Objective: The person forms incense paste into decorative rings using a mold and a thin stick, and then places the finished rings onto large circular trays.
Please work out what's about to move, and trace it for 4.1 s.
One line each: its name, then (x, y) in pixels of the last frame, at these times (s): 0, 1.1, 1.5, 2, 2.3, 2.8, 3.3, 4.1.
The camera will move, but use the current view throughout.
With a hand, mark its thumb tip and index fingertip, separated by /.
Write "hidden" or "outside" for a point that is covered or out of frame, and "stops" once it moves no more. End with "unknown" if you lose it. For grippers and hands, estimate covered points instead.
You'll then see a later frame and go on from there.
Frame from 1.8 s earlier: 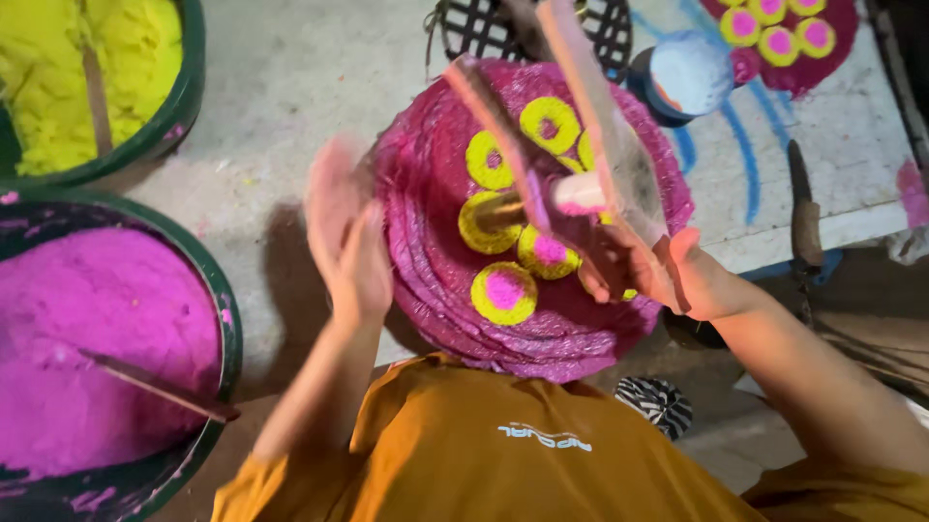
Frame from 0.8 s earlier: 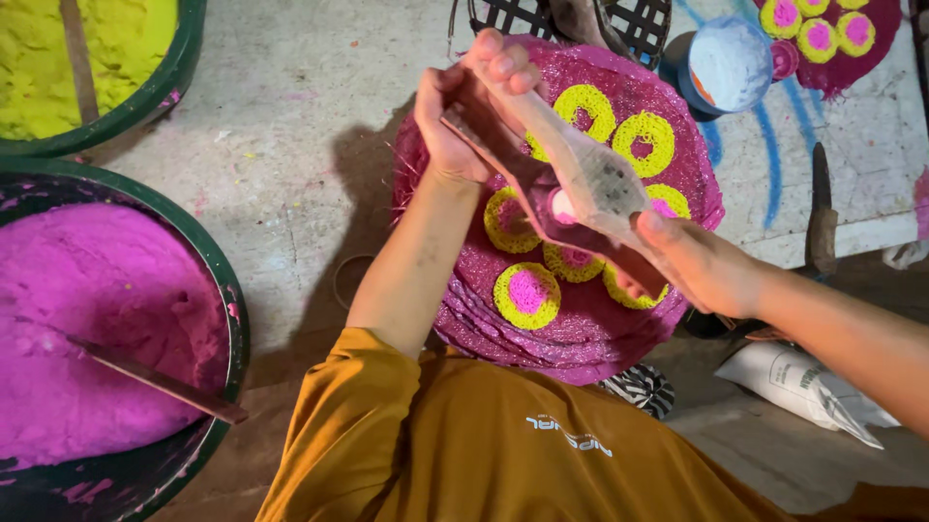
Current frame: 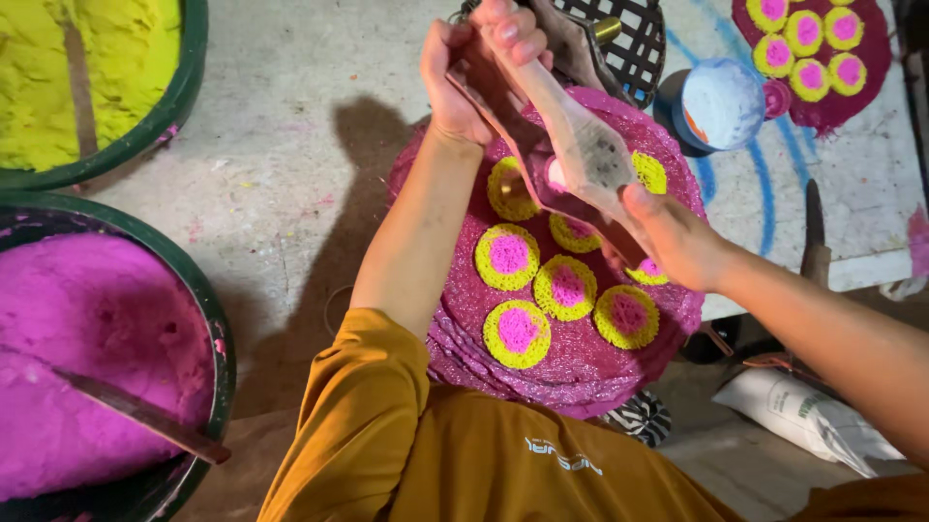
wooden press with brass nozzle and pink-stained plunger: (573, 162) (631, 116) (715, 141) (715, 155) (715, 158) (761, 117) (294, 165) (295, 209)
left hand: (469, 30)/(497, 27) outside outside (636, 17)/(658, 26) (636, 27)/(678, 48) (539, 213)/(541, 154) (271, 387)/(249, 372) (473, 317)/(476, 287)
right hand: (648, 186)/(612, 233) (678, 148)/(658, 206) (797, 176)/(732, 230) (757, 187)/(728, 236) (782, 199)/(726, 242) (782, 181)/(726, 196) (277, 227)/(301, 197) (678, 180)/(696, 140)

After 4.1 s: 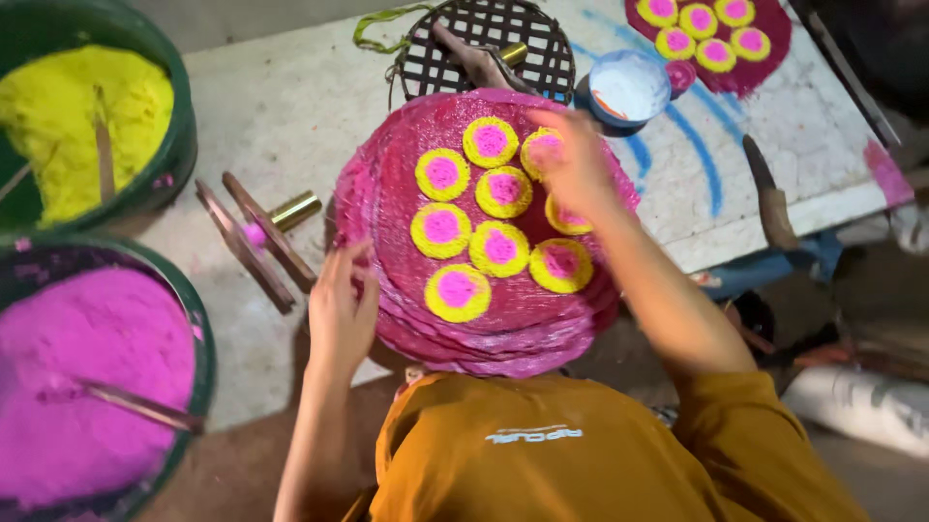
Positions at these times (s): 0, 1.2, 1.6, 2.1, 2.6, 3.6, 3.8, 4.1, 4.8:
wooden press with brass nozzle and pink-stained plunger: (258, 235) (258, 235) (258, 235) (258, 235) (258, 235) (258, 235) (258, 235) (259, 231) (365, 135)
round magenta mesh sheet with nine yellow-pink rings: (501, 215) (711, 154) (764, 152) (757, 140) stops
knife with wooden handle: (768, 191) (768, 191) (768, 191) (783, 211) (682, 226) (673, 219) stops
thin white ring mold: hidden hidden hidden hidden hidden hidden (327, 326) (335, 355) (446, 267)
left hand: (370, 275)/(368, 249) (671, 95)/(660, 94) (730, 105)/(717, 101) (748, 132)/(737, 112) (612, 263)/(593, 251) (280, 295)/(244, 306) (312, 342)/(290, 340) (314, 364)/(309, 372) (415, 265)/(408, 269)
right hand: (539, 156)/(537, 120) (866, 115)/(868, 117) (903, 116)/(906, 116) (784, 236)/(816, 191) (735, 257)/(725, 226) (518, 100)/(526, 75) (501, 95)/(506, 69) (269, 263)/(265, 172) (438, 192)/(398, 184)

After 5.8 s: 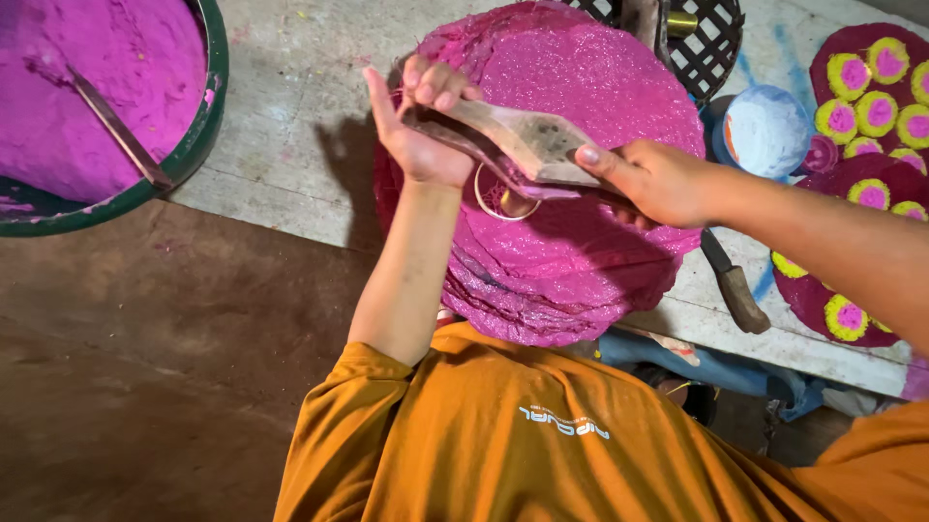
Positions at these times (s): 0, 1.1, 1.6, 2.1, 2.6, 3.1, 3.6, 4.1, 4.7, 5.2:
wooden press with brass nozzle and pink-stained plunger: (534, 152) (548, 104) (750, 114) (729, 207) (542, 314) (343, 418) (180, 199) (196, 186) outside outside
thin white ring mold: (507, 188) (507, 188) (505, 190) (546, 135) (531, 101) stops
pink-stained wooden spatula: (119, 130) (119, 130) (119, 130) (119, 130) (119, 130) (119, 130) (119, 130) (119, 130) (75, 129) (36, 127)
left hand: (363, 70)/(410, 90) (412, 45)/(465, 60) (510, 234)/(486, 143) (599, 200)/(631, 128) (572, 441)/(600, 354) (214, 468)/(251, 416) (3, 280)/(85, 242) (90, 231)/(99, 216) outside outside
right hand: (586, 153)/(614, 213) (618, 126)/(626, 152) (817, 197)/(724, 207) (767, 262)/(711, 324) (656, 444)/(654, 370) (296, 497)/(349, 415) (171, 25)/(132, 36) (30, 81)/outside (148, 95)/(152, 72) (86, 71)/(75, 65)

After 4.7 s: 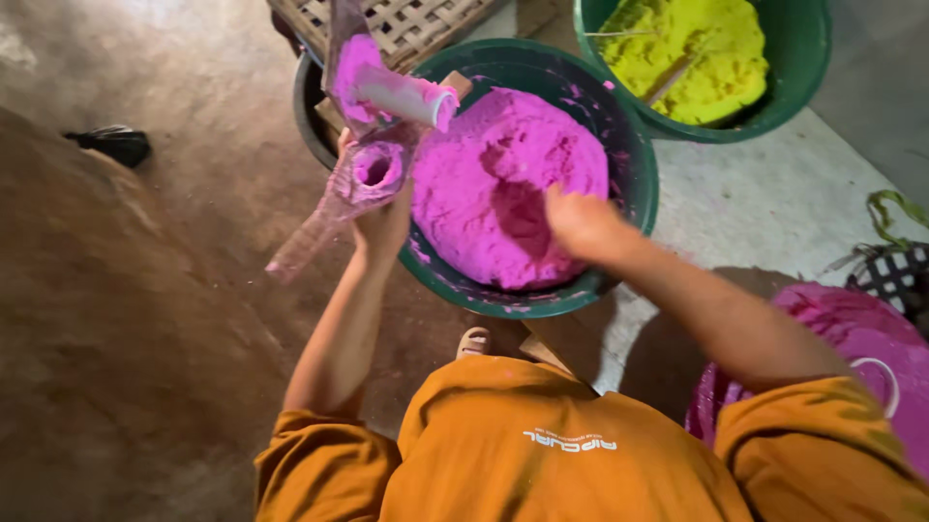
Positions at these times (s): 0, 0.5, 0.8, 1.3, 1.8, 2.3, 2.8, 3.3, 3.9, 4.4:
wooden press with brass nozzle and pink-stained plunger: (374, 152) (358, 152) (346, 128) (503, 212) (496, 165) (496, 147) (515, 235) (512, 228) (473, 157) (453, 95)
pink-stained wooden spatula: (492, 222) (475, 205) (464, 195) (695, 238) (578, 222) (577, 239) (703, 265) (690, 266) (576, 218) (571, 248)
left hand: (404, 167)/(373, 131) (392, 178)/(363, 148) (384, 152)/(380, 145) (537, 234)/(531, 177) (521, 193)/(506, 131) (496, 178)/(502, 115) (529, 256)/(536, 207) (530, 239)/(539, 185) (491, 173)/(475, 119) (477, 155)/(478, 132)
right hand: (548, 215)/(557, 200) (508, 171)/(497, 159) (485, 210)/(457, 191) (579, 238)/(584, 235) (593, 257)/(582, 208) (598, 269)/(588, 225) (587, 283)/(589, 269) (573, 268)/(574, 257) (588, 249)/(580, 211) (579, 251)/(583, 181)

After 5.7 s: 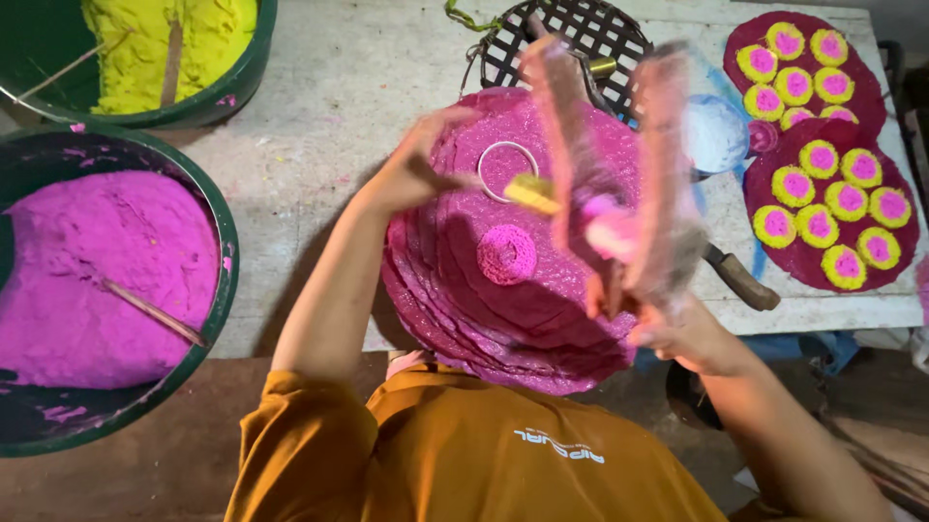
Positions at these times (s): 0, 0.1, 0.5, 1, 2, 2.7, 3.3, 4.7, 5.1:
wooden press with brass nozzle and pink-stained plunger: (610, 218) (668, 208) (693, 197) (632, 194) (500, 168) (497, 160) (582, 141) (513, 130) (521, 137)
thin white ring mold: (508, 171) (508, 171) (508, 171) (477, 205) stops
left hand: (485, 190)/(475, 111) (464, 180)/(424, 118) (450, 239)/(440, 179) (478, 236)/(472, 182) (393, 86)/(409, 70) (404, 63)/(419, 64) (460, 86)/(504, 91) (386, 25)/(431, 45) (418, 56)/(446, 75)
right hand: (632, 344)/(598, 274) (658, 325)/(622, 241) (663, 302)/(633, 232) (648, 284)/(601, 246) (563, 182)/(547, 220) (548, 180)/(555, 237) (628, 165)/(624, 213) (565, 140)/(572, 204) (565, 147)/(584, 204)

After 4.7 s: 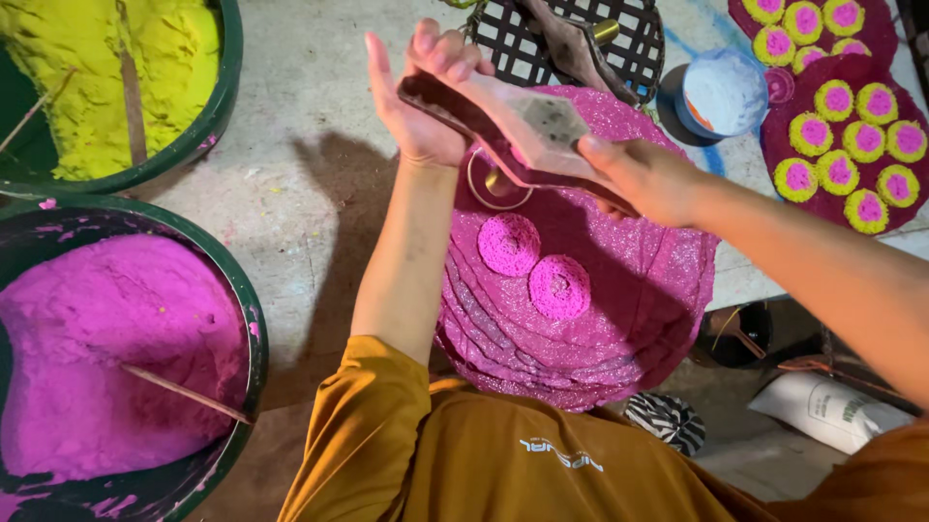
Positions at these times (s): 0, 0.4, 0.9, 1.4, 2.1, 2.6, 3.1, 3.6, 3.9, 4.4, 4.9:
wooden press with brass nozzle and pink-stained plunger: (530, 138) (537, 140) (505, 139) (624, 104) (811, 146) (635, 494) (394, 505) outside outside outside outside
thin white ring mold: (499, 177) (499, 177) (499, 177) (497, 168) (559, 104) (534, 120) stops
pink-stained wooden spatula: (183, 393) (183, 393) (183, 393) (183, 393) (183, 393) (183, 393) (183, 393) (183, 393) (113, 316) (71, 314) (36, 430)
left hand: (363, 35)/(422, 52) (403, 60)/(439, 77) (367, 34)/(404, 63) (524, 143)/(485, 104) (593, 152)/(566, 29) outside/(654, 476) outside/(356, 454) outside outside outside outside
right hand: (591, 140)/(599, 203) (590, 147)/(611, 201) (554, 149)/(566, 191) (695, 132)/(658, 178) (834, 245)/(756, 242) (730, 508)/(719, 434) outside/(628, 458) (68, 388)/(47, 353) (164, 302)/(149, 291) (107, 312)/(108, 305) (84, 415)/(50, 416)

